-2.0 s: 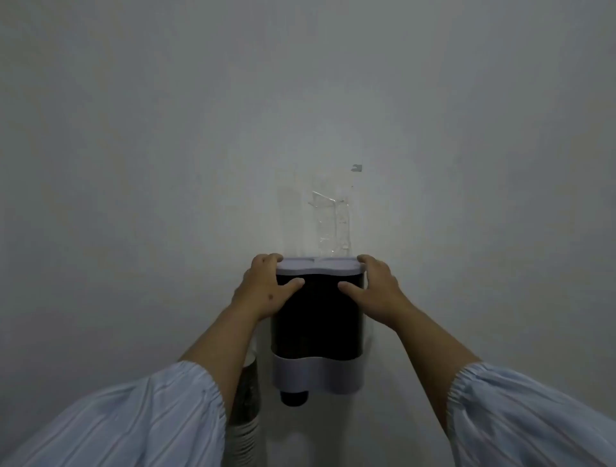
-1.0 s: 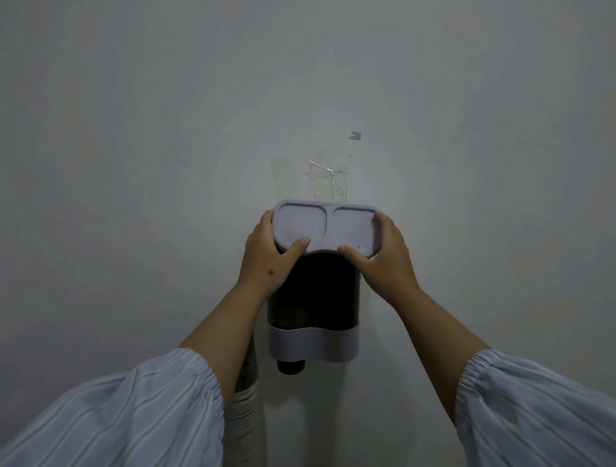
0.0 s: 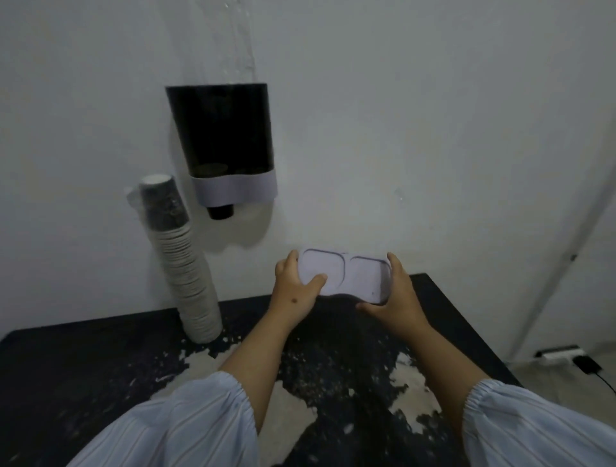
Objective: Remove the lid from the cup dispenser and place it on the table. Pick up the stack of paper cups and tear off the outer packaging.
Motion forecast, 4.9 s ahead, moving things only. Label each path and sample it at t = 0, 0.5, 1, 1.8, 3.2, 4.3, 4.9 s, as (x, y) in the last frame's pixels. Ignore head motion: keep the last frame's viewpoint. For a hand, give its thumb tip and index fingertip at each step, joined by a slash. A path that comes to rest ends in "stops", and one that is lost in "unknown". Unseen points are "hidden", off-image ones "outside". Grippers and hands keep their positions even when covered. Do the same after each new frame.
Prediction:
lavender dispenser lid: (346, 275) (400, 374) (395, 401) hidden hidden hidden hidden
stack of paper cups: (182, 262) (182, 262) (182, 262) (182, 262) (187, 279) (201, 278) (204, 304)
clear plastic cup sleeve: (182, 262) (182, 262) (182, 262) (182, 262) (187, 279) (201, 283) (204, 314)
left hand: (323, 270)/(298, 249) (381, 371)/(367, 348) (376, 403)/(364, 382) (231, 322)/(213, 299) (186, 281)/(148, 245) (150, 277)/(182, 294) (181, 246)/(168, 211)
right hand: (352, 303)/(386, 251) (407, 399)/(438, 349) (404, 419)/(429, 364) (256, 325)/(274, 276) (172, 267)/(180, 235) (208, 263)/(187, 275) (168, 279)/(195, 224)

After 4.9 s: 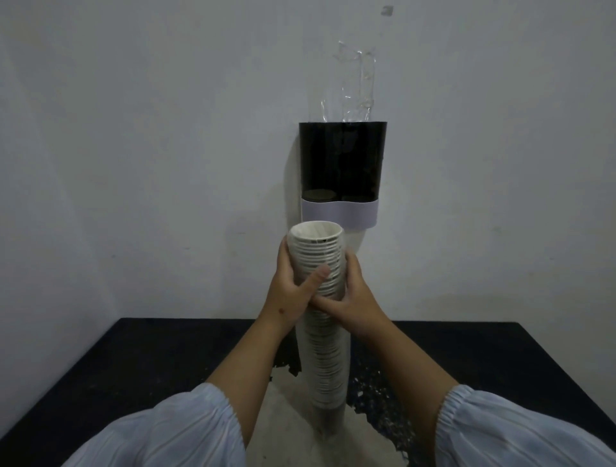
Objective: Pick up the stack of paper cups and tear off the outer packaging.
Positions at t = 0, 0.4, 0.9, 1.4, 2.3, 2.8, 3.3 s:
stack of paper cups: (322, 323) (331, 322) (332, 313) (328, 317) (331, 315) stops
clear plastic cup sleeve: (322, 332) (329, 335) (331, 317) (328, 324) (328, 357) (327, 369) (327, 372)
left hand: (335, 266)/(306, 232) (351, 279)/(322, 235) (346, 314)/(328, 278) (344, 338)/(322, 297) (348, 318)/(328, 272) (342, 349)/(326, 303) (350, 315)/(326, 267)
right hand: (305, 293)/(326, 246) (308, 304)/(335, 259) (309, 332)/(331, 291) (309, 355)/(326, 308) (309, 337)/(332, 295) (311, 364)/(330, 321) (310, 334)/(338, 277)

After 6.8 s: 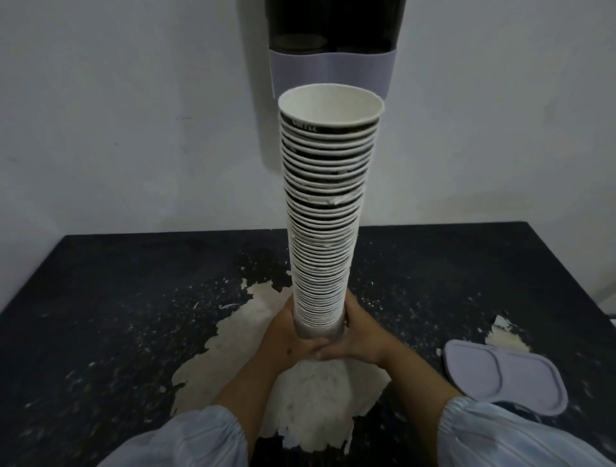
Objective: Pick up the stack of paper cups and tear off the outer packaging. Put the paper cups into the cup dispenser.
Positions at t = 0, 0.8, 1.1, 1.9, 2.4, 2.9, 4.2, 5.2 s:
stack of paper cups: (324, 226) (334, 226) (360, 174) (391, 220) (389, 227) stops
clear plastic cup sleeve: (320, 333) (316, 341) (311, 330) (288, 329) (291, 335) (305, 344) (286, 351) (310, 381)
left hand: (331, 333)/(314, 290) (307, 327)/(309, 315) (319, 340)/(306, 313) (301, 350)/(296, 318) (300, 334)/(293, 316) (311, 347)/(305, 331) (182, 318)/(195, 308) (275, 334)/(273, 338)
right hand: (315, 356)/(324, 279) (308, 343)/(321, 290) (315, 311)/(331, 265) (345, 326)/(369, 280) (346, 363)/(366, 342) (324, 356)/(324, 345) (381, 380)/(375, 382) (299, 353)/(309, 340)

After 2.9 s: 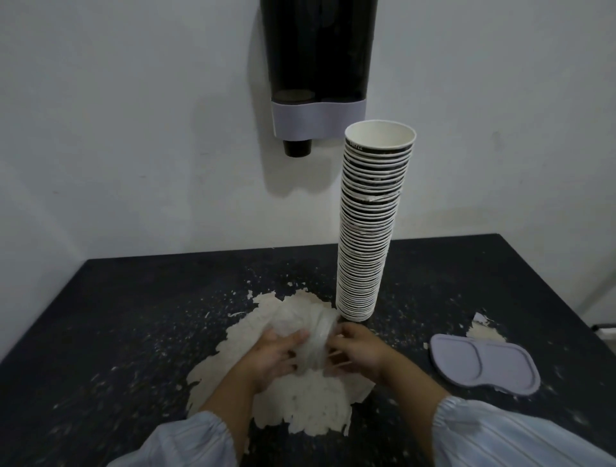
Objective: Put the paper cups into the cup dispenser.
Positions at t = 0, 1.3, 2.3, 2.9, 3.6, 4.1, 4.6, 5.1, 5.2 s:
clear plastic cup sleeve: (306, 334) (289, 341) (311, 363) (310, 360) (320, 380) (310, 352) (310, 350) (299, 363) (299, 362)
left hand: (311, 332)/(306, 326) (200, 316)/(210, 308) (280, 323)/(279, 326) (209, 295)/(215, 292) (298, 323)/(287, 297) (228, 273)/(235, 291) (233, 298)/(227, 303) (260, 310)/(263, 315) (252, 304)/(259, 308)
right hand: (322, 342)/(322, 337) (372, 360)/(366, 362) (300, 337)/(309, 326) (317, 359)/(315, 354) (287, 325)/(289, 322) (299, 334)/(313, 344) (305, 335)/(298, 331) (295, 363)/(286, 355) (296, 366)/(287, 358)

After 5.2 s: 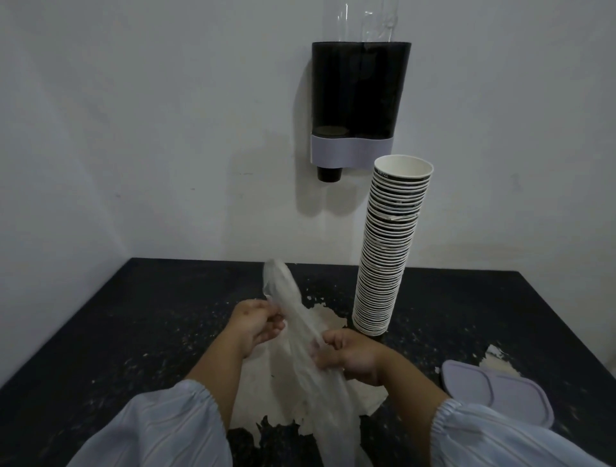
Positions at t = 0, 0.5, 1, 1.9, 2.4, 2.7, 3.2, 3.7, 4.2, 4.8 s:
clear plastic cup sleeve: (316, 361) (314, 353) (322, 360) (318, 349) (279, 336) (262, 347) (261, 315) stops
left hand: (278, 306)/(283, 310) (229, 279)/(236, 278) (262, 258)/(257, 269) (211, 259)/(208, 271) (269, 314)/(271, 322) (266, 329)/(257, 317) (339, 317)/(326, 284) (391, 294)/(358, 251) (385, 284)/(366, 250) (380, 285)/(364, 254)
right hand: (314, 364)/(306, 355) (315, 368)/(315, 361) (299, 327)/(296, 309) (307, 319)/(304, 325) (293, 314)/(290, 308) (298, 328)/(299, 314) (347, 327)/(346, 325) (381, 287)/(397, 273) (372, 278)/(398, 237) (369, 277)/(394, 237)

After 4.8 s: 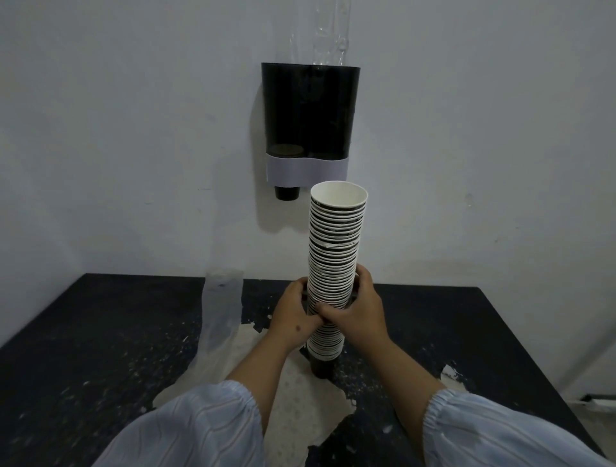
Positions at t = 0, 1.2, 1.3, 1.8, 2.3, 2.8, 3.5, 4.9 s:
stack of paper cups: (333, 272) (345, 118) (346, 95) outside outside (337, 34) (342, 32) (331, 132)
left hand: (328, 310)/(315, 276) (345, 187)/(327, 132) (337, 163)/(329, 115) outside outside (329, 41)/(321, 3) (331, 26)/outside (324, 72)/(316, 74)
right hand: (314, 303)/(341, 261) (321, 173)/(354, 120) (322, 151)/(353, 96) (333, 3)/outside outside (327, 53)/(352, 20) (334, 48)/(357, 11) (331, 75)/(344, 76)

